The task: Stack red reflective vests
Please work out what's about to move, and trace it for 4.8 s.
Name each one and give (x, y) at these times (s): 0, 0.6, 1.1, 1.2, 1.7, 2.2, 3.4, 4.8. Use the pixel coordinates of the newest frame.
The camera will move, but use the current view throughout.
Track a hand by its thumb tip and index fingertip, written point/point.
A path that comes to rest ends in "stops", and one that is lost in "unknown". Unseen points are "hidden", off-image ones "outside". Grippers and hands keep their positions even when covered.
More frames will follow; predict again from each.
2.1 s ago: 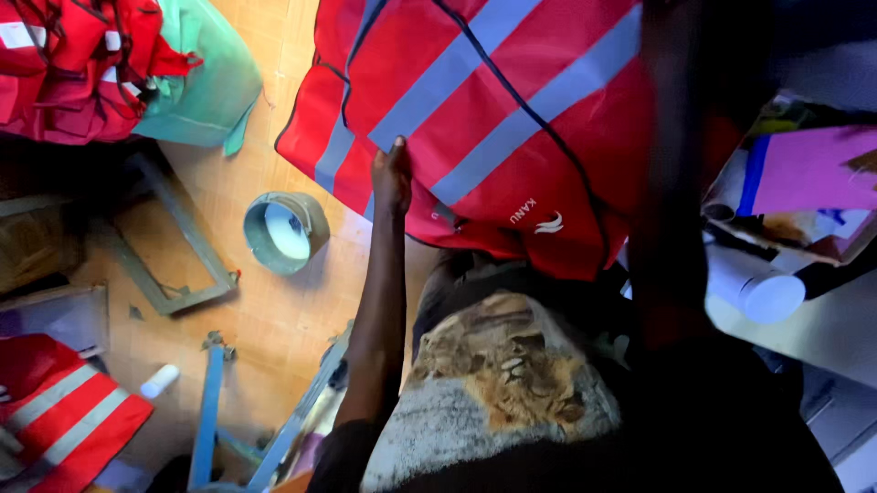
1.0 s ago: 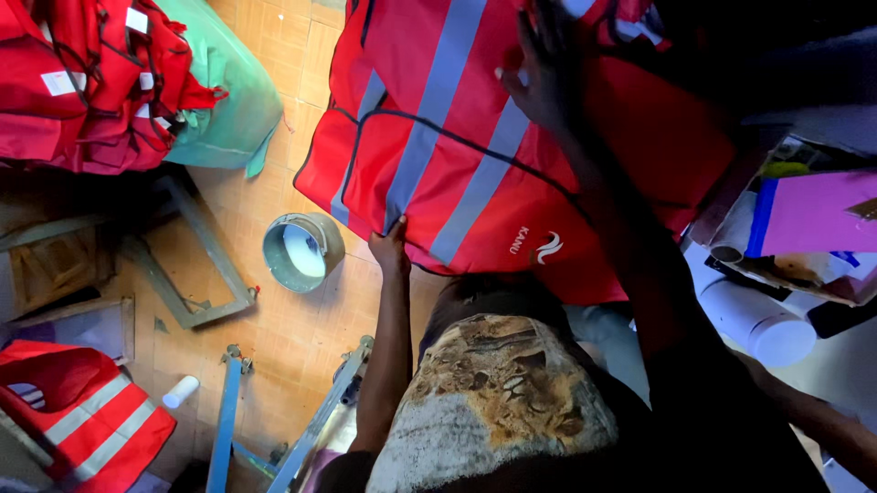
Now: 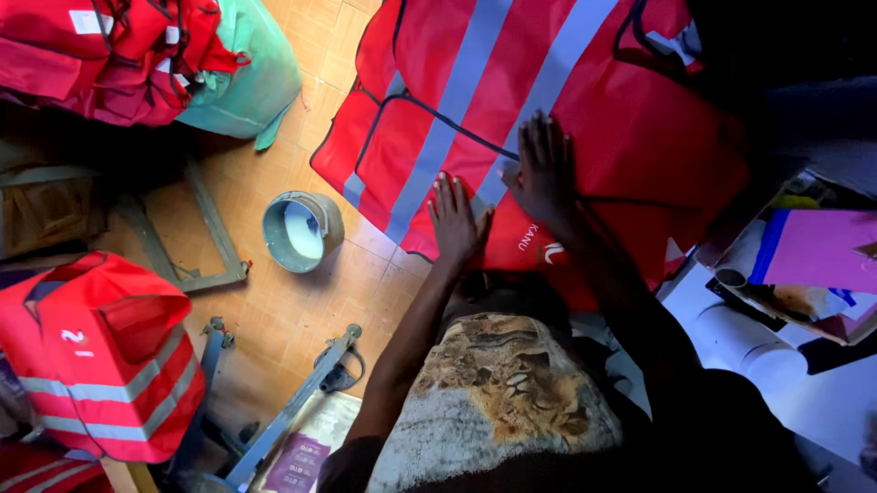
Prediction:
red reflective vest: (103, 359) (103, 359) (103, 359) (103, 359) (293, 487) outside outside outside
left hand: (494, 211)/(458, 179) (474, 241)/(439, 219) (427, 353)/(412, 348) (424, 365)/(412, 361) (390, 453)/(383, 454) (373, 445)/(388, 439) outside outside
right hand: (500, 174)/(521, 126) (489, 178)/(504, 138) (390, 345)/(377, 332) (390, 359)/(377, 348) (350, 413)/(336, 392) (348, 422)/(353, 416) outside outside

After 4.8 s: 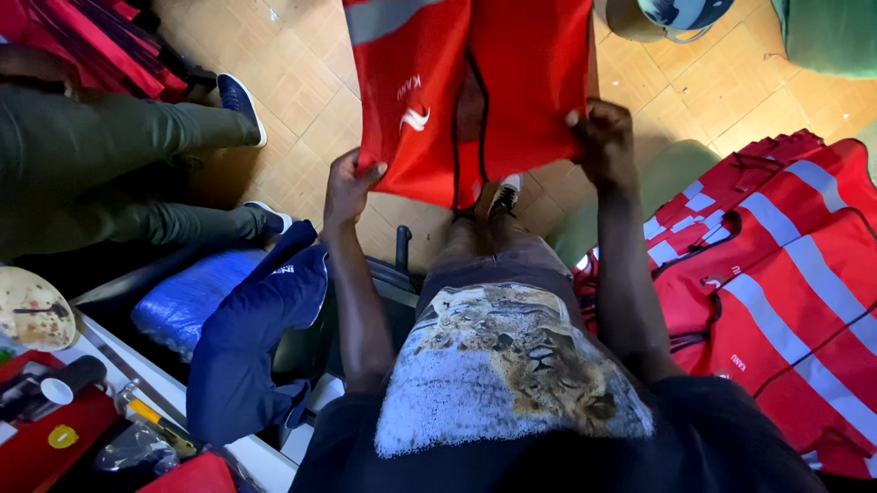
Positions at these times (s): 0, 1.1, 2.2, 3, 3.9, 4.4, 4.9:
red reflective vest: (473, 75) (504, 79) (508, 96) (519, 134) (765, 332) (812, 457) (864, 397)
left hand: (394, 163)/(390, 158) (409, 169)/(403, 163) (385, 94)/(409, 98) (405, 192)/(404, 176) (666, 212)/(677, 192) (758, 288)/(753, 280) (868, 256)/(856, 250)
right hand: (568, 112)/(568, 126) (549, 134)/(556, 134) (631, 60)/(630, 76) (620, 138)/(624, 125) (756, 400)/(747, 416) outside unknown

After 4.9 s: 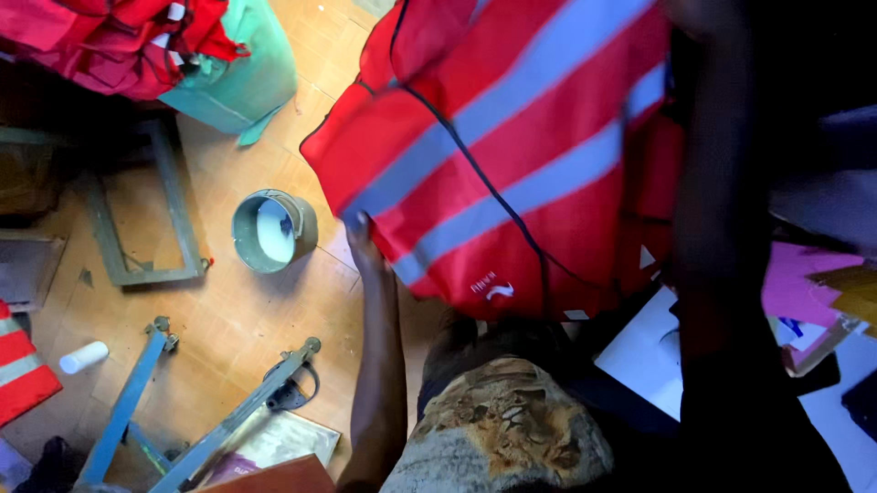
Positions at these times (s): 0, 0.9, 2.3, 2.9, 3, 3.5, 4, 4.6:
red reflective vest: (500, 171) (502, 142) (520, 153) (527, 140) (521, 136) (511, 131) stops
left hand: (361, 210)/(363, 210) (440, 223)/(435, 219) (449, 236)/(447, 248) (466, 259)/(450, 222) (464, 264)/(450, 222) (477, 283)/(459, 245) (471, 292)/(462, 271) (430, 346)/(421, 331)

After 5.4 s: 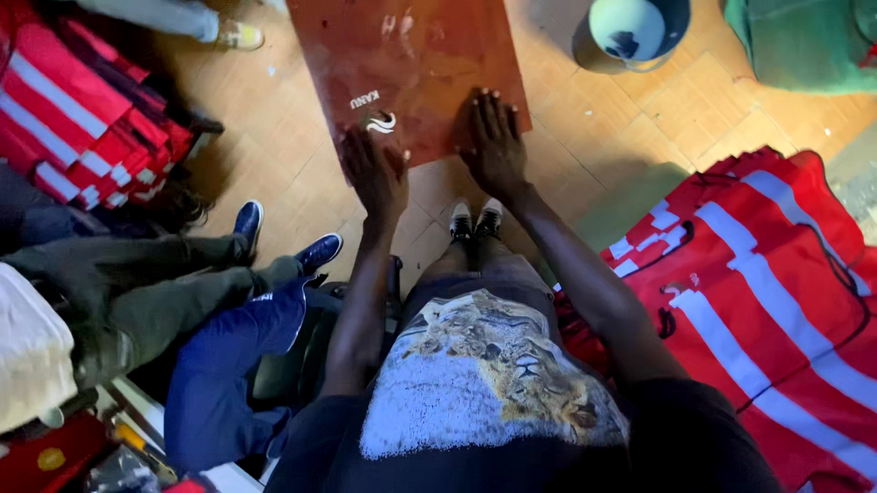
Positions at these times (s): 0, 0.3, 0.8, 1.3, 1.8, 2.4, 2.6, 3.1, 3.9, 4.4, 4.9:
red reflective vest: hidden hidden hidden hidden hidden hidden hidden hidden (455, 81) (409, 88) (425, 89)
reddish-brown printing board: (408, 58) (398, 61) (367, 57) (348, 51) (383, 51) (299, 64) (210, 57) (210, 57) hidden hidden hidden
left hand: (410, 154)/(371, 129) (364, 145)/(327, 142) (342, 148)/(334, 149) (383, 195)/(386, 182) (367, 149)/(325, 123) (351, 172)/(350, 161) (386, 170)/(388, 164) (419, 180)/(423, 174) (388, 175)/(359, 152) (338, 156)/(338, 148) (360, 180)/(360, 170)
right hand: (454, 148)/(472, 103) (464, 111)/(496, 57) (505, 119)/(518, 122) (431, 165)/(444, 133) (486, 133)/(514, 103) (464, 143)/(460, 139) (442, 158)/(438, 160) (455, 192)/(452, 194) (440, 171)/(453, 157) (359, 121)/(366, 145) (544, 93)/(544, 120)

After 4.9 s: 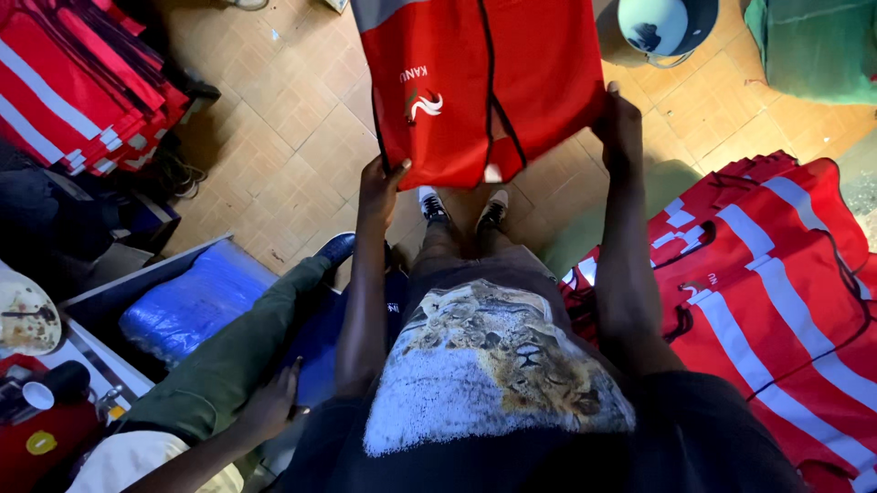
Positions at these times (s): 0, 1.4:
red reflective vest: (486, 68) (496, 95)
left hand: (411, 161)/(407, 150) (429, 189)/(417, 175)
right hand: (608, 83)/(604, 111) (588, 146)/(584, 145)

